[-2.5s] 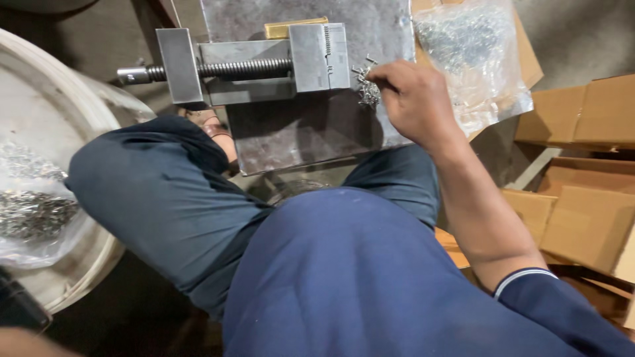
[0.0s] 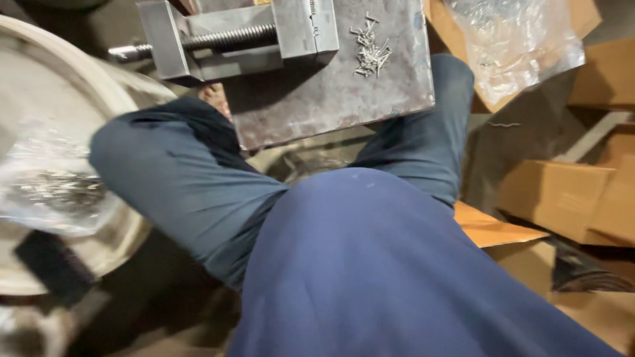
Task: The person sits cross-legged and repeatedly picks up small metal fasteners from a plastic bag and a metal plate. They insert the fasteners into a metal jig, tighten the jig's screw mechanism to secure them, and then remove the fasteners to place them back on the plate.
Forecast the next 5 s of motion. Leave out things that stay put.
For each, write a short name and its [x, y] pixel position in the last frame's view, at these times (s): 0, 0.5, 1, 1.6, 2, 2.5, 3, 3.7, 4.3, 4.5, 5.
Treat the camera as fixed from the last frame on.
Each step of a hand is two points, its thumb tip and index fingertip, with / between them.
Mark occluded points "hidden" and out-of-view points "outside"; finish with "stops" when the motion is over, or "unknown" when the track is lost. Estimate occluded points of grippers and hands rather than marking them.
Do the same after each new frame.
small metal pin: hidden hidden hidden hidden [343, 94] [340, 103] [340, 41] [328, 28] hidden hidden hidden

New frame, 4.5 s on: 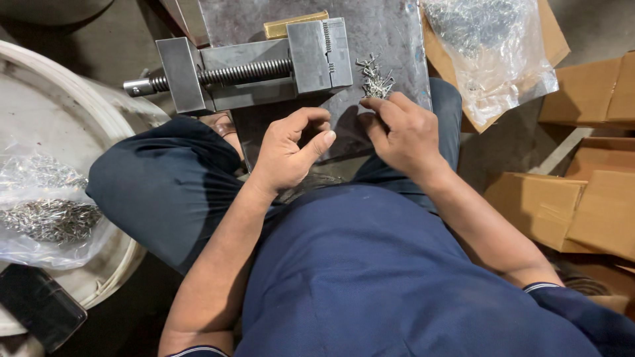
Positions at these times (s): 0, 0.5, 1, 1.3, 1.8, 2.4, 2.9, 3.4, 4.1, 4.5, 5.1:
small metal pin: hidden hidden hidden [373, 88] [342, 115] [341, 120] [338, 117] [338, 123] [340, 43] [337, 51] hidden
left hand: [332, 137]/[330, 120] [333, 135]/[331, 119] [335, 134]/[334, 118] [339, 132]/[336, 113] [351, 139]/[343, 130] [340, 131]/[341, 120] [335, 128]/[331, 122] [335, 130]/[333, 121] [332, 126]/[330, 107] [333, 128]/[332, 109] [333, 131]/[330, 115]
right hand: [367, 117]/[366, 104] [357, 101]/[362, 95] [359, 95]/[363, 90] [374, 86]/[374, 88] [353, 106]/[351, 111] [350, 114]/[347, 113] [349, 113]/[346, 114] [348, 121]/[348, 116] [352, 44]/[356, 40] [346, 50]/[349, 47] [382, 55]/[378, 47]

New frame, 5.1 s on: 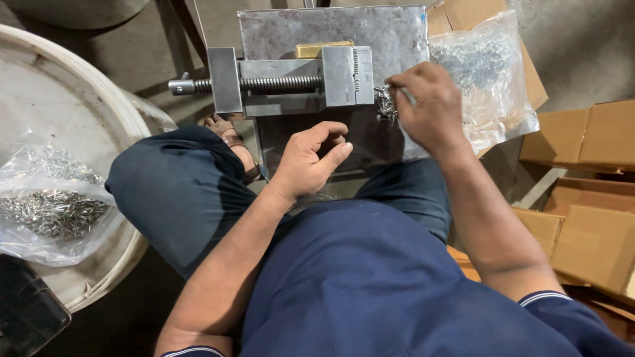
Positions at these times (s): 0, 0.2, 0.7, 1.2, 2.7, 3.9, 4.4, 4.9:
small metal pin: hidden hidden hidden hidden hidden [350, 152] [360, 92] hidden
small pile of metal pins: [385, 102] [385, 102] [388, 105] [391, 91] [393, 76] stops
left hand: [348, 148]/[345, 134] [348, 149]/[344, 134] [345, 150]/[343, 135] [339, 151]/[337, 139] [347, 150]/[344, 136] [350, 161]/[344, 157] [350, 155]/[350, 138] [350, 156]/[348, 139]
right hand: [396, 86]/[393, 79] [381, 92]/[383, 86] [389, 101]/[389, 94] [362, 140]/[378, 89] [372, 125]/[377, 124] [358, 149]/[358, 142] [368, 92]/[371, 89] [387, 95]/[385, 85]

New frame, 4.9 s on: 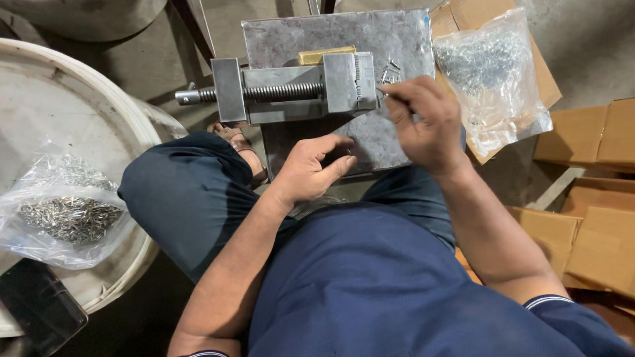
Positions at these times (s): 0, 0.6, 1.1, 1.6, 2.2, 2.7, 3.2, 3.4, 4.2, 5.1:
small metal pin: hidden hidden hidden [353, 154] [365, 95] hidden hidden hidden hidden hidden
small metal pin: hidden hidden hidden hidden hidden hidden hidden [394, 110] [391, 123] [372, 133]
left hand: [353, 161]/[352, 144] [349, 163]/[347, 149] [350, 162]/[349, 143] [350, 157]/[348, 162] [355, 160]/[356, 144] [355, 161]/[355, 143] [352, 165]/[350, 149] [351, 165]/[350, 148] [354, 165]/[352, 148] [356, 158]/[357, 144]
right hand: [389, 99]/[387, 90] [382, 120]/[381, 108] [376, 127]/[378, 123] [358, 158]/[359, 151] [375, 97]/[377, 92] [386, 94]/[384, 85] [404, 120]/[403, 109] [397, 120]/[399, 113] [394, 128]/[397, 123] [377, 131]/[379, 128]

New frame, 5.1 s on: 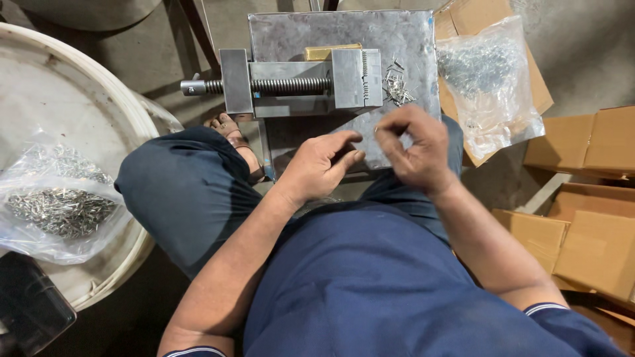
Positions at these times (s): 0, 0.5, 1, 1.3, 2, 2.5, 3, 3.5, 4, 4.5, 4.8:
small metal pin: [375, 131] [370, 95] [370, 94] [367, 95] hidden hidden hidden hidden hidden hidden hidden
small metal pin: hidden hidden hidden hidden hidden [380, 140] [358, 147] [371, 99] [368, 96] hidden hidden
right hand: [380, 129]/[382, 126] [379, 96]/[381, 92] [380, 95]/[381, 92] [376, 98]/[377, 93] [412, 116]/[414, 107] [387, 139]/[387, 137] [366, 145]/[370, 142] [379, 100]/[382, 96] [377, 100]/[378, 92] [413, 113]/[415, 100] [409, 129]/[407, 119]

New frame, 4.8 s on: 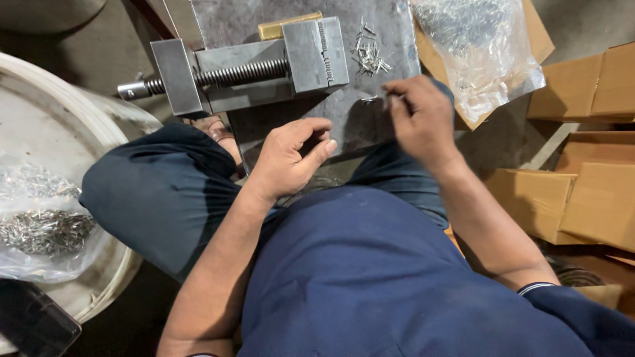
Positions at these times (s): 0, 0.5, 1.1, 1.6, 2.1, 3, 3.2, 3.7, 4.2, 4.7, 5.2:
small metal pin: [368, 99] [368, 98] [342, 131] [346, 82] [339, 73] hidden hidden hidden hidden hidden hidden
small metal pin: hidden hidden [369, 99] hidden hidden hidden [368, 103] [350, 115] [332, 128] [342, 82] [333, 80]
left hand: [332, 146]/[328, 127] [333, 146]/[329, 127] [336, 139]/[334, 135] [337, 139]/[336, 121] [340, 142]/[338, 122] [338, 147]/[335, 127] [337, 146]/[334, 127] [337, 145]/[333, 122] [329, 133]/[328, 138] [336, 138]/[335, 119] [339, 141]/[337, 121]
right hand: [391, 99]/[387, 89] [378, 99]/[382, 94] [354, 125]/[353, 128] [355, 82]/[360, 76] [349, 73]/[352, 68] [388, 91]/[389, 83] [380, 108]/[380, 102] [358, 105]/[363, 99] [341, 129]/[339, 121] [355, 82]/[358, 77] [346, 82]/[348, 76]

